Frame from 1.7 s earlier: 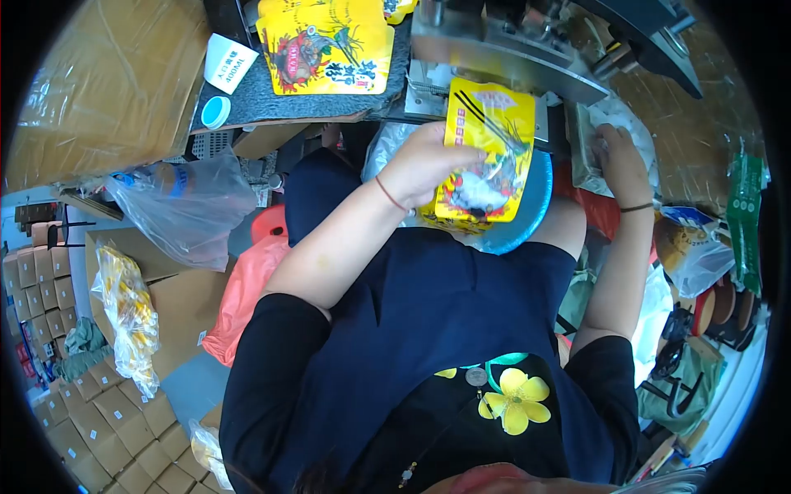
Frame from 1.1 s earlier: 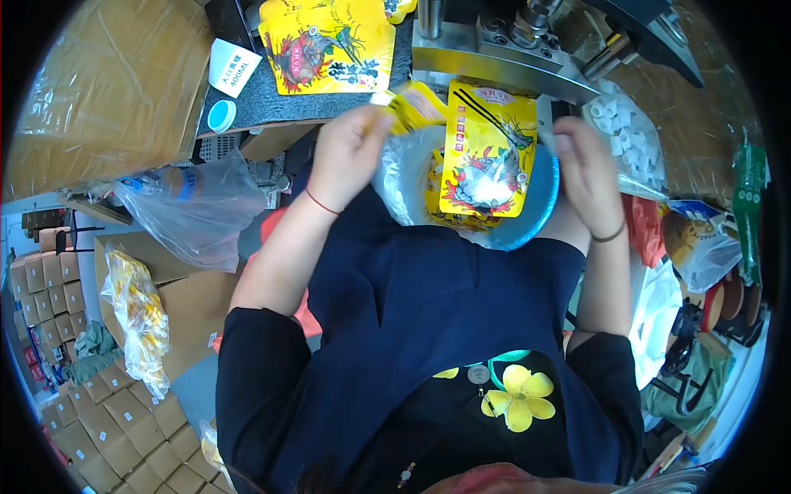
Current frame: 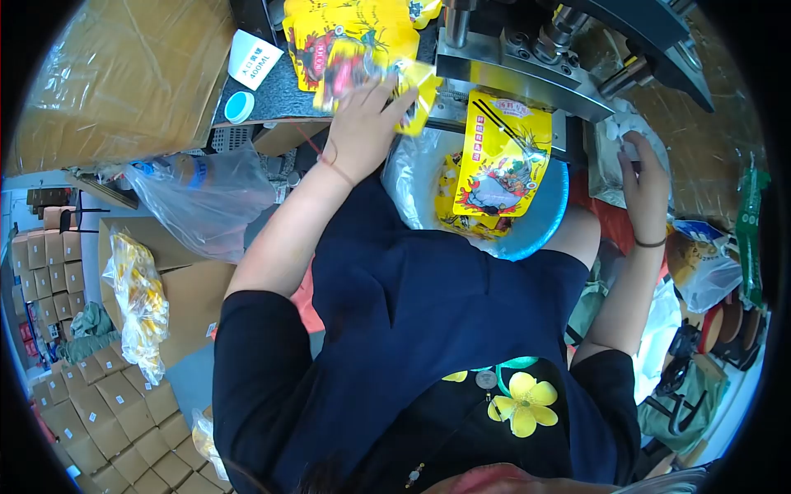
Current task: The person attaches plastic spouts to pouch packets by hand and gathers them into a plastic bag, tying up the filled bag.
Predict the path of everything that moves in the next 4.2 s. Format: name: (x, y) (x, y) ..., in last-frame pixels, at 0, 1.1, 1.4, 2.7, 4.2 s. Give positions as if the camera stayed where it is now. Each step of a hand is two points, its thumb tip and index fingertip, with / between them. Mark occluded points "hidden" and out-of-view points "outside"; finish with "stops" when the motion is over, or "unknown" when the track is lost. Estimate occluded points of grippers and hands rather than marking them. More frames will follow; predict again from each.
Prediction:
yellow printed pouch: (376, 85) (502, 156) (502, 160) hidden hidden
yellow printed pouch: hidden (353, 50) (387, 89) (507, 165) hidden
yellow printed pouch: hidden hidden hidden (356, 54) (511, 170)
left hand: (398, 108)/(398, 80) (503, 136)/(510, 130) (400, 117)/(402, 81) (508, 174)/(517, 162) (507, 176)/(515, 164)
right hand: (620, 152)/(629, 131) (615, 160)/(614, 147) (630, 150)/(631, 136) (609, 166)/(608, 157) (618, 144)/(614, 123)

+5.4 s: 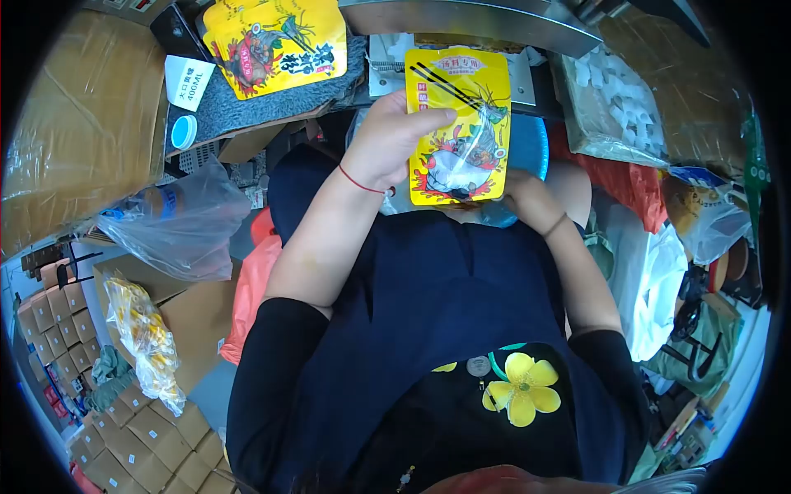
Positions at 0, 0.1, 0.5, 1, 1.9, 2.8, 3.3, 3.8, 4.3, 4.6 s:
yellow printed pouch: hidden hidden (555, 238) (469, 128) hidden hidden hidden hidden hidden hidden
yellow printed pouch: (457, 126) (461, 130) (483, 137) (483, 137) (483, 137) hidden hidden hidden hidden hidden
yellow printed pouch: (279, 47) (279, 47) (303, 60) (340, 93) (497, 166) (495, 186) (439, 141) stops
yellow printed pouch: hidden hidden hidden (283, 45) (283, 45) (283, 45) (285, 50) (403, 126) (512, 187) (516, 196)
white plastic spout: hidden (508, 198) (567, 175) (473, 104) hidden hidden hidden hidden hidden hidden
white plastic spout: hidden hidden hidden hidden hidden hidden hidden (545, 116) (530, 127) (543, 130)
left hand: (455, 114)/(463, 101) (455, 111)/(463, 97) (330, 107)/(331, 68) (326, 119)/(332, 103) (478, 181)/(476, 179) (490, 199)/(500, 184) (353, 74)/(324, 51) (402, 146)/(394, 142) (491, 190)/(498, 187) (501, 191)/(504, 193)
right hand: (501, 196)/(492, 181) (514, 202)/(507, 187) (588, 225)/(586, 194) (597, 137)/(607, 109) (552, 110)/(544, 101) (601, 103)/(604, 93) (606, 135)/(606, 125) (556, 120)/(556, 111) (542, 118)/(549, 117) (549, 115)/(559, 119)

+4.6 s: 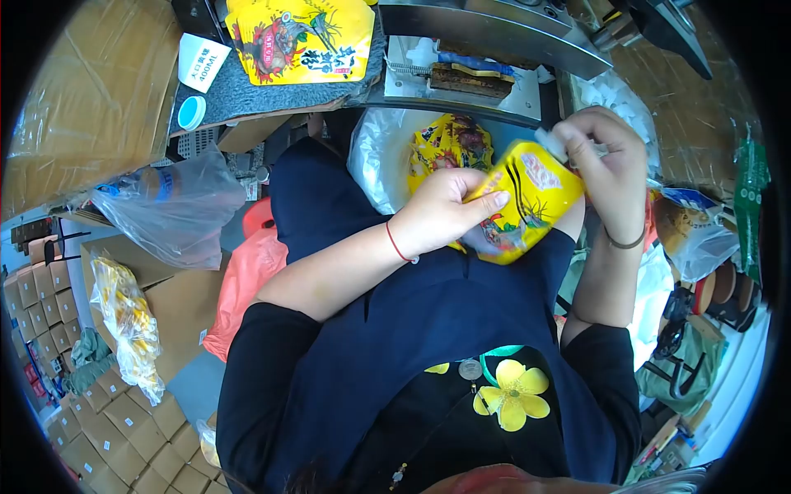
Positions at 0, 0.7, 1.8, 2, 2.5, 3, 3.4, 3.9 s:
yellow printed pouch: (519, 203) (478, 147) hidden hidden hidden hidden hidden hidden
yellow printed pouch: (303, 38) (303, 38) (490, 187) (491, 180) (470, 135) hidden hidden hidden
yellow printed pouch: hidden hidden (299, 42) (299, 42) (307, 48) (476, 153) (486, 165) (468, 133)
yellow printed pouch: hidden hidden hidden hidden hidden (299, 39) (299, 39) (309, 56)
white plastic spout: (550, 142) (483, 66) hidden hidden hidden hidden hidden hidden
left hand: (505, 196)/(506, 200) (474, 160)/(483, 144) (481, 184)/(491, 184) (489, 188)/(497, 175) (355, 80)/(339, 43) (455, 164)/(447, 162) (485, 176)/(494, 162) (345, 85)/(335, 50)
right hand: (557, 129)/(565, 134) (595, 126)/(594, 108) (527, 124)/(518, 113) (579, 117)/(575, 96) (605, 116)/(607, 102) (511, 112)/(515, 96) (589, 125)/(595, 111) (613, 128)/(615, 122)

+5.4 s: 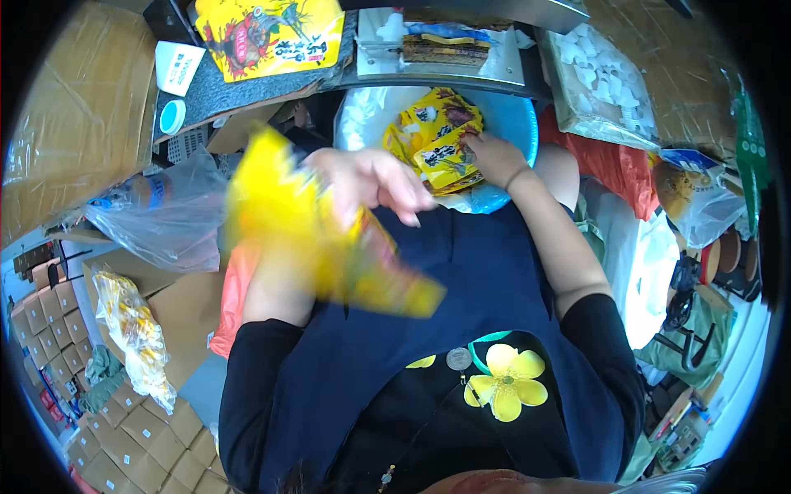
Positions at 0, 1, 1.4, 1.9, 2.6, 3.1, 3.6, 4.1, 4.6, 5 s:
yellow printed pouch: (319, 228) (378, 120) (446, 134) (475, 160) (446, 107) hidden hidden hidden hidden hidden
yellow printed pouch: (269, 35) (269, 35) (269, 35) (269, 35) (314, 75) (461, 131) (456, 120) (440, 106) (453, 106) (449, 83)
yellow printed pouch: hidden hidden hidden hidden hidden (263, 33) (263, 33) (263, 33) (263, 33) (288, 44)
white plastic spout: hidden hidden (495, 97) (488, 82) hidden hidden hidden hidden hidden hidden
white plastic spout: hidden hidden hidden hidden hidden (489, 66) (468, 41) (451, 34) hidden hidden
left hand: (354, 186)/(377, 174) (345, 132)/(368, 133) (426, 153)/(423, 149) (470, 168)/(480, 154) (317, 87)/(312, 61) (444, 141)/(450, 145) (446, 114)/(456, 102) (434, 95)/(441, 94) (434, 70)/(450, 74) (319, 80)/(306, 42)
right hand: (475, 159)/(467, 147) (462, 131)/(468, 130) (509, 100)/(499, 85) (570, 69)/(561, 52) (588, 75)/(590, 61) (487, 67)/(488, 63) (577, 80)/(573, 64) (573, 75)/(573, 63) (574, 76)/(577, 63) (596, 81)/(597, 71)

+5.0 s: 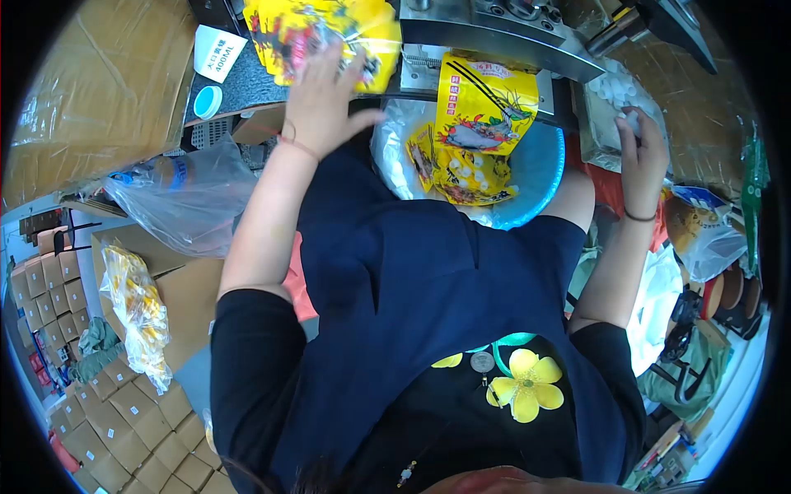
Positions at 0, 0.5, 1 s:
yellow printed pouch: (336, 47) (493, 158) (482, 121)
white plastic spout: (632, 121) (521, 94) hidden
left hand: (363, 86)/(355, 48) (484, 157)/(477, 160) (485, 122)/(492, 109)
right hand: (621, 118)/(623, 108) (533, 95)/(529, 93) (605, 116)/(606, 99)

